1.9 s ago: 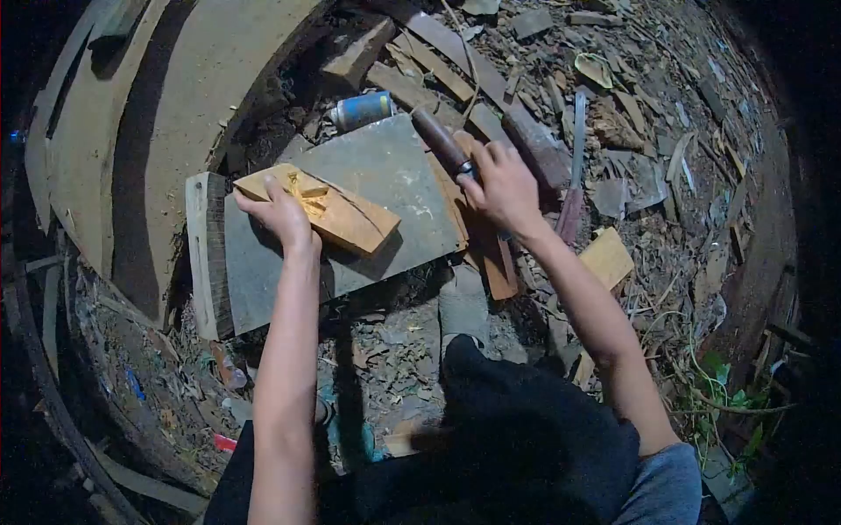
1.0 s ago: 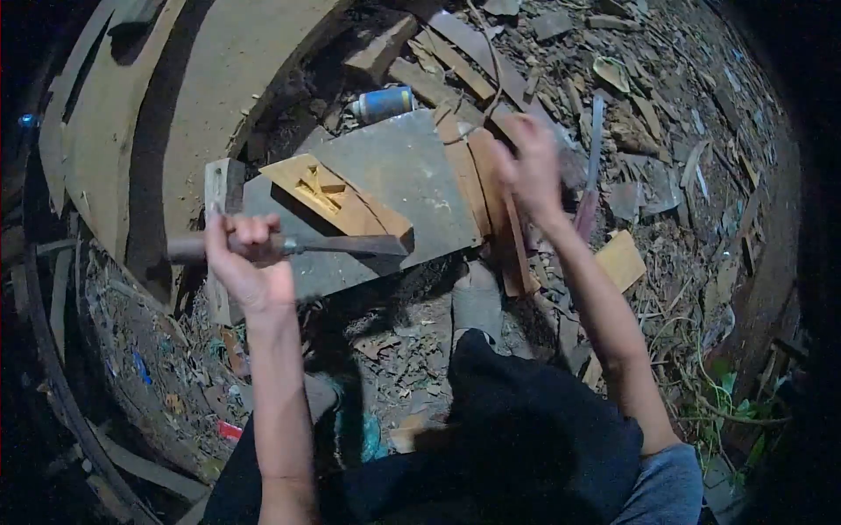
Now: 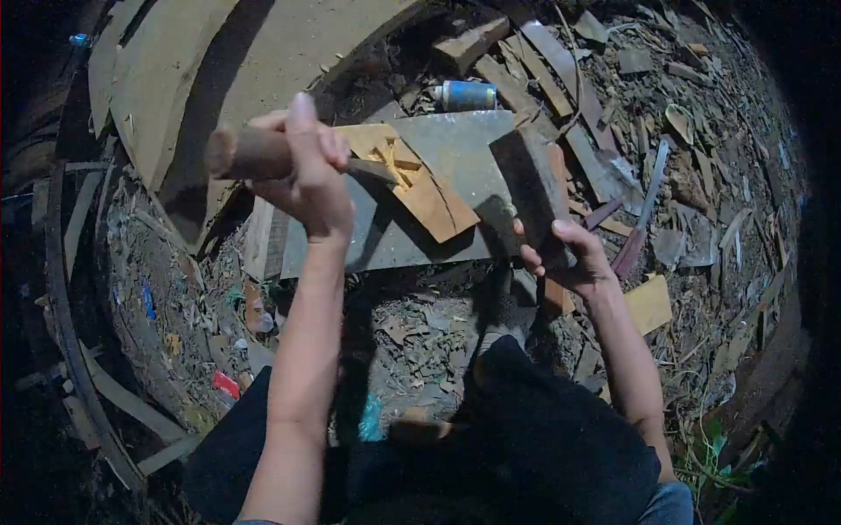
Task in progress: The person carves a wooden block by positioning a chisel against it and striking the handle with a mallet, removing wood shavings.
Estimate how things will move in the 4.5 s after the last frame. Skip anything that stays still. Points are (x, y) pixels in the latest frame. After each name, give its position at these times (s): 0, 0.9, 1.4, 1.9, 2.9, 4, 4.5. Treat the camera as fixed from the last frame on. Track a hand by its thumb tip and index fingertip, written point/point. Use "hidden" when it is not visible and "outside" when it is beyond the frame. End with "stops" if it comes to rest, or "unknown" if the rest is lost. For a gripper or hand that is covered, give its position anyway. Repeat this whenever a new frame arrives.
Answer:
wooden-handled chisel: (309, 160) (266, 156) (290, 143) (283, 142) (320, 164) (284, 176) (299, 176)
dark wooden block mallet: (535, 194) (528, 222) (529, 219) (515, 223) (40, 308) (461, 117) (492, 129)
left hand: (292, 100)/(296, 126) (223, 104)/(230, 130) (282, 82)/(279, 105) (279, 82)/(277, 107) (329, 134)/(297, 124) (275, 125)/(265, 143) (307, 123)/(299, 145)
right hand: (560, 224)/(520, 225) (545, 220)/(517, 228) (537, 223)/(523, 225) (522, 232)/(508, 218) (203, 185)/(171, 111) (489, 132)/(491, 99) (508, 144)/(511, 104)

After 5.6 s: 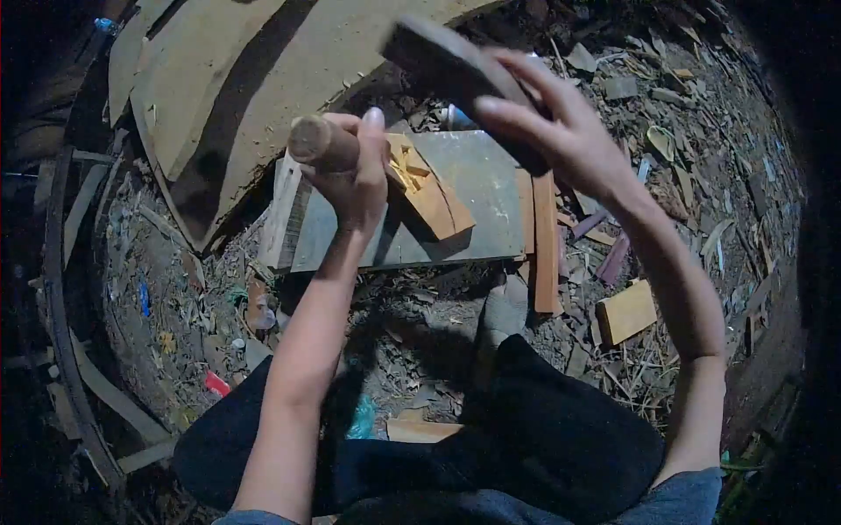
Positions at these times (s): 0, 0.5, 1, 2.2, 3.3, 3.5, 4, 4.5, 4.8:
wooden-handled chisel: (352, 155) (336, 162) (336, 158) hidden (356, 164) (317, 120) (334, 117) (334, 124) (336, 126)
dark wooden block mallet: (467, 85) (374, 47) (442, 87) (249, 108) (461, 166) stops
left hand: (368, 115)/(358, 128) (329, 121)/(320, 122) (341, 110)/(327, 126) (340, 123)/(339, 135) (382, 148)/(371, 150) (324, 67)/(319, 97) (321, 64)/(315, 86) (326, 69)/(317, 88) (327, 74)/(318, 93)
right hand: (486, 110)/(480, 60) (414, 105)/(409, 10) (463, 120)/(465, 54) (307, 170)/(250, 14) (465, 169)/(465, 167) (464, 177)/(465, 169) stops

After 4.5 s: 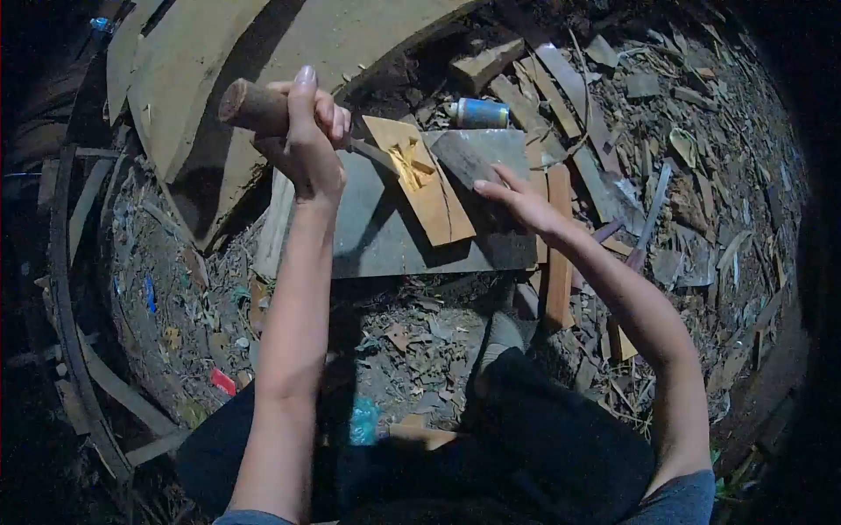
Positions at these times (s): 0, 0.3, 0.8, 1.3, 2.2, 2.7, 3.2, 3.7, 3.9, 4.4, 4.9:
wooden-handled chisel: (322, 134) (324, 137) (321, 137) (324, 138) (327, 138) (315, 140) (327, 131) (324, 130) (330, 129) (330, 132) (348, 145)
dark wooden block mallet: (473, 172) (474, 171) (473, 170) (473, 170) (474, 170) (475, 172) (474, 170) (477, 169) (454, 37) (217, 68) (164, 44)
left hand: (309, 71)/(301, 93) (311, 76)/(302, 98) (311, 77)/(304, 98) (312, 79)/(305, 100) (320, 79)/(311, 101) (299, 80)/(293, 103) (320, 73)/(316, 96) (330, 74)/(320, 95) (343, 78)/(331, 94) (352, 115)/(334, 107) (371, 123)/(347, 106)
right hand: (478, 186)/(479, 174) (478, 185)/(476, 173) (477, 185)/(489, 170) (479, 185)/(480, 172) (480, 185)/(480, 171) (480, 184)/(484, 170) (479, 185)/(488, 170) (481, 169)/(487, 166) (463, 64)/(458, 54) (266, 138)/outside (251, 138)/outside

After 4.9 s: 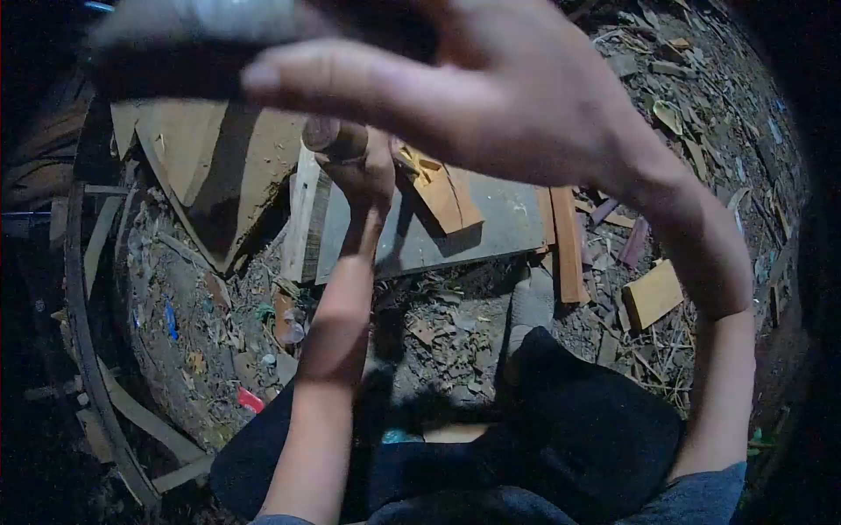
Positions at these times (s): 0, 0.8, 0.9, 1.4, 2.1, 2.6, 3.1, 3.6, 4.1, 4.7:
wooden-handled chisel: (361, 147) (344, 149) (350, 147) (358, 146) (358, 136) (354, 138) (349, 140) (337, 142) (328, 145) (356, 144)
dark wooden block mallet: (250, 39) (459, 90) (462, 93) (461, 97) (293, 17) (327, 110) (432, 65) (349, 107) (380, 56) (448, 75)
left hand: (380, 126)/(358, 113) (329, 98)/(323, 119) (336, 97)/(331, 117) (348, 95)/(343, 116) (369, 102)/(355, 115) (326, 111)/(323, 114) (330, 87)/(326, 110) (361, 115)/(343, 109) (292, 117)/(284, 127) (342, 90)/(337, 112)
right hand: (320, 100)/(290, 16) (473, 98)/(468, 61) (475, 104)/(471, 69) (478, 109)/(473, 72) (388, 99)/(376, 31) (383, 139)/(361, 65) (434, 50)/(443, 43) (394, 112)/(365, 58) (399, 95)/(386, 18) (464, 93)/(460, 45)

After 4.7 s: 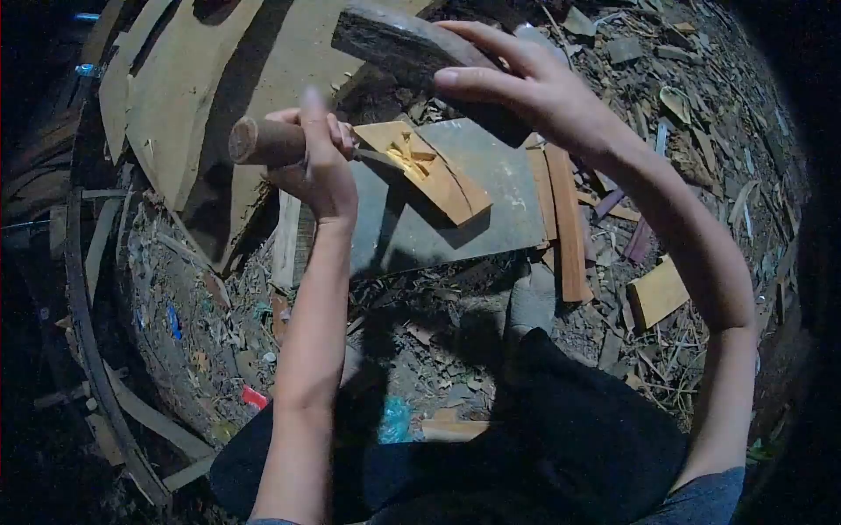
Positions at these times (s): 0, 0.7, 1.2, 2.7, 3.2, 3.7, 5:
wooden-handled chisel: (328, 150) (328, 144) hidden hidden hidden (307, 160) (336, 148)
dark wooden block mallet: (427, 66) (380, 58) (263, 108) (256, 143) (215, 141) (403, 95) (351, 40)
left hand: (309, 91)/(306, 116) (309, 90)/(308, 108) (343, 126)/(319, 116) (346, 133)/(299, 123) (345, 153)/(310, 140) (259, 112)/(269, 133) (341, 96)/(335, 118)
right hand: (443, 87)/(442, 30) (413, 87)/outside (307, 104)/(312, 44) (289, 125)/(311, 33) (314, 186)/(274, 88) (417, 117)/(409, 53) (402, 91)/(396, 30)

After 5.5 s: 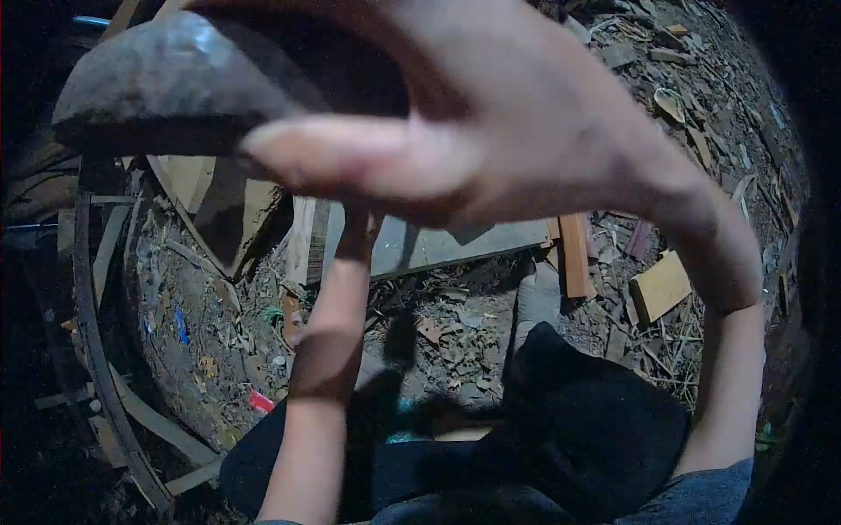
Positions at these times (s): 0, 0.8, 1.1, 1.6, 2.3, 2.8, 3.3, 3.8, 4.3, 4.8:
wooden-handled chisel: (347, 142) (333, 136) (359, 132) (361, 134) (356, 135) (362, 134) (378, 139) (331, 148) (358, 136) (366, 134)
dark wooden block mallet: (230, 92) (422, 71) (447, 65) (424, 84) (388, 68) (405, 77) (365, 76) (407, 58) (456, 71) (433, 78)
left hand: (384, 143)/(360, 131) (317, 85)/(307, 103) (365, 87)/(348, 106) (381, 98)/(368, 113) (353, 103)/(348, 108) (373, 98)/(360, 106) (382, 100)/(374, 109) (285, 106)/(296, 119) (353, 88)/(344, 109) (372, 95)/(362, 111)
right hand: (327, 154)/(297, 70) outside/(453, 45) (462, 69)/(443, 91) (429, 98)/(417, 79) (438, 96)/(397, 21) (437, 123)/(405, 29) (435, 100)/(391, 23) (428, 69)/(406, 18) (469, 67)/(449, 35) (444, 95)/(433, 59)

